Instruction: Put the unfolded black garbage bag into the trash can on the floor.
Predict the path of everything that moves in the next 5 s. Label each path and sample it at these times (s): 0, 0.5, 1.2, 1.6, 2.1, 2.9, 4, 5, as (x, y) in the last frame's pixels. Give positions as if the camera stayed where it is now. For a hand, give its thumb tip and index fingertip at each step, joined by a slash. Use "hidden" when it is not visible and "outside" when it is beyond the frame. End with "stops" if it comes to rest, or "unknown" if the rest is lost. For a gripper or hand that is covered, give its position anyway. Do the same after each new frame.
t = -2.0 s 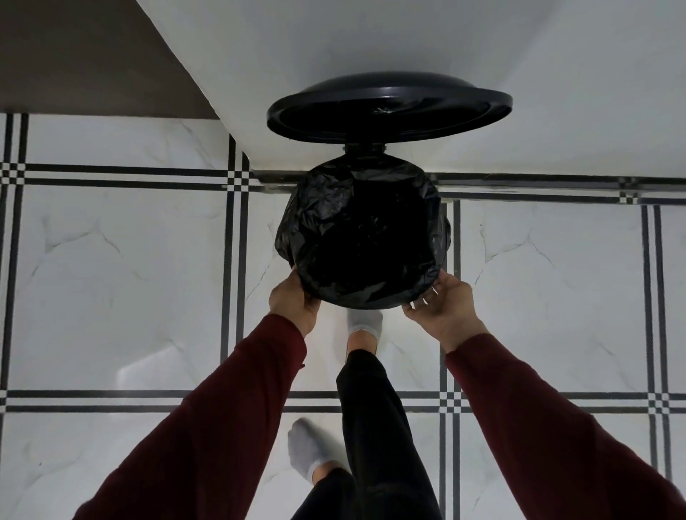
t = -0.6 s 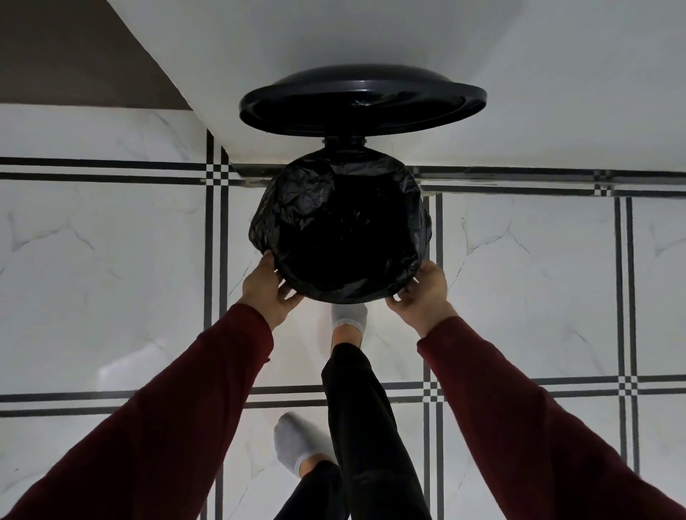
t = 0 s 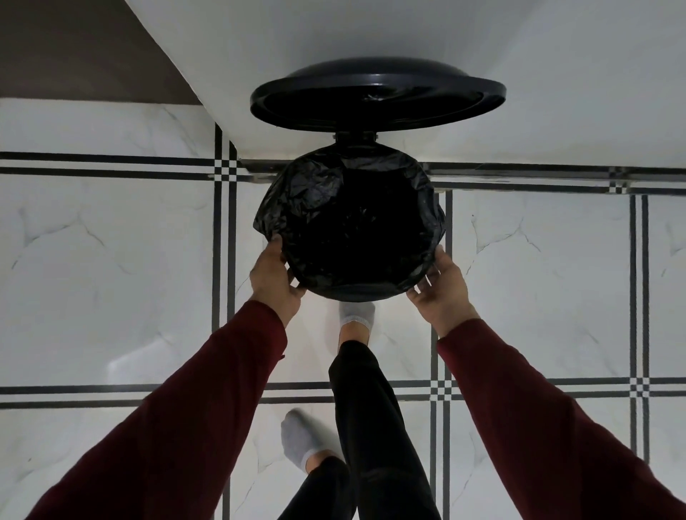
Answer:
left hand: (286, 236)/(294, 237) (289, 261)/(296, 255) (275, 268)/(290, 265) (369, 276)/(358, 276) (301, 214)/(304, 203) (288, 172)/(293, 193) (290, 178)/(300, 186) (316, 155)/(312, 161)
right hand: (432, 248)/(421, 246) (433, 257)/(429, 253) (434, 267)/(427, 256) (417, 267)/(426, 264) (447, 236)/(455, 225) (409, 162)/(404, 178) (412, 151)/(409, 176) (385, 141)/(385, 151)

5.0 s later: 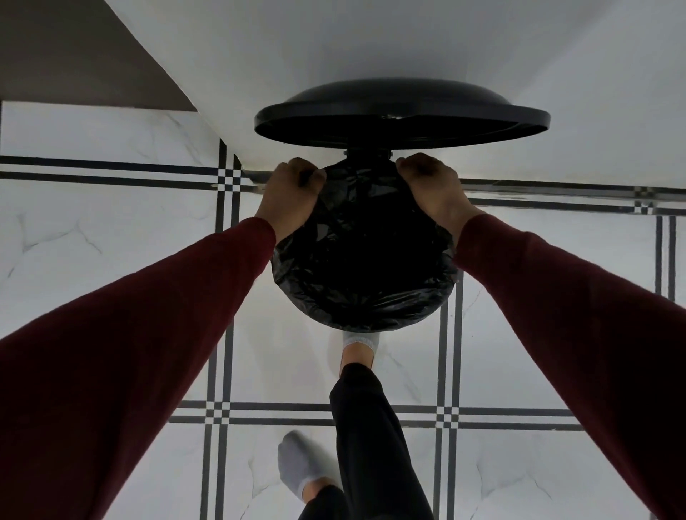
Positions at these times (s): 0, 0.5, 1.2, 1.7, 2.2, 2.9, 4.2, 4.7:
left hand: (323, 174)/(319, 178) (323, 171)/(314, 195) (323, 165)/(315, 198) (315, 170)/(313, 194) (294, 264)/(304, 263) (300, 269)/(305, 267) (298, 273)/(305, 263) (289, 251)/(308, 261)
right hand: (398, 160)/(397, 169) (395, 153)/(411, 186) (413, 163)/(413, 182) (440, 177)/(431, 190) (454, 260)/(447, 257) (448, 270)/(428, 276) (436, 287)/(426, 277) (457, 272)/(435, 272)

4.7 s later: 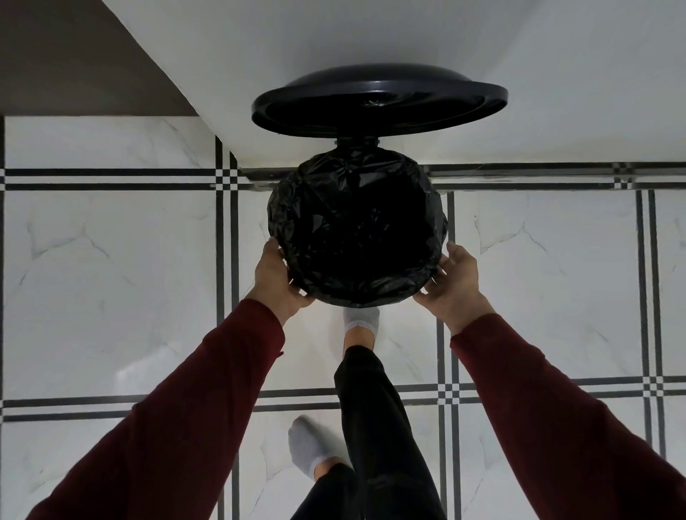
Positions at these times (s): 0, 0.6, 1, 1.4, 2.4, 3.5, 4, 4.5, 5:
left hand: (288, 236)/(306, 245) (279, 269)/(306, 270) (283, 263)/(298, 267) (273, 205)/(288, 214) (280, 193)/(290, 199) (275, 174)/(299, 194) (272, 162)/(283, 182) (289, 174)/(301, 188) (285, 162)/(291, 187)
right hand: (445, 247)/(425, 248) (438, 265)/(418, 265) (440, 261)/(416, 261) (432, 181)/(431, 187) (425, 170)/(413, 180) (420, 168)/(412, 187) (431, 161)/(429, 172) (394, 144)/(398, 166) (394, 143)/(400, 172)

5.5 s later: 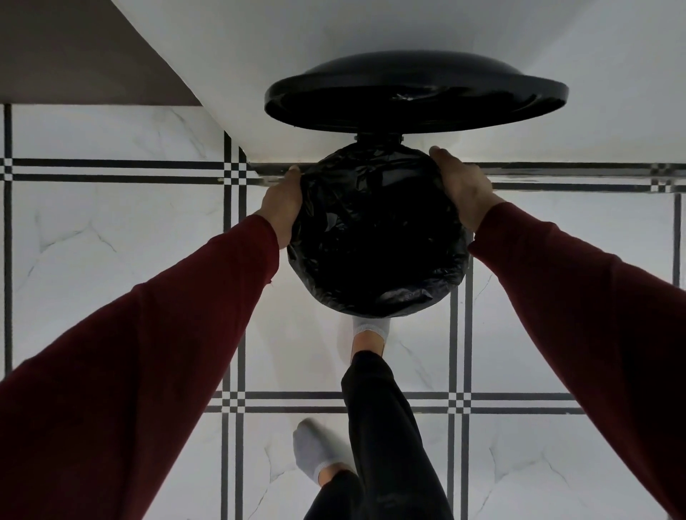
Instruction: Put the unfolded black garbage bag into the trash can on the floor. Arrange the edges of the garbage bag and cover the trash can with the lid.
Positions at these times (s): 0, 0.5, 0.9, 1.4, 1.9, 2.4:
black garbage bag: (379, 229) (379, 229) (377, 231) (378, 231) (391, 265) (391, 265)
round black trash can lid: (416, 92) (416, 92) (416, 92) (416, 92) (416, 92) (395, 177)
left hand: (298, 167)/(313, 189) (271, 172)/(289, 189) (304, 260)/(322, 261) (297, 263)/(321, 262) (394, 78)/(375, 1) (397, 252)/(389, 190)
right hand: (433, 144)/(435, 173) (485, 158)/(465, 172) (464, 257)/(443, 256) (467, 250)/(430, 246) (586, 43)/outside (443, 228)/(451, 172)

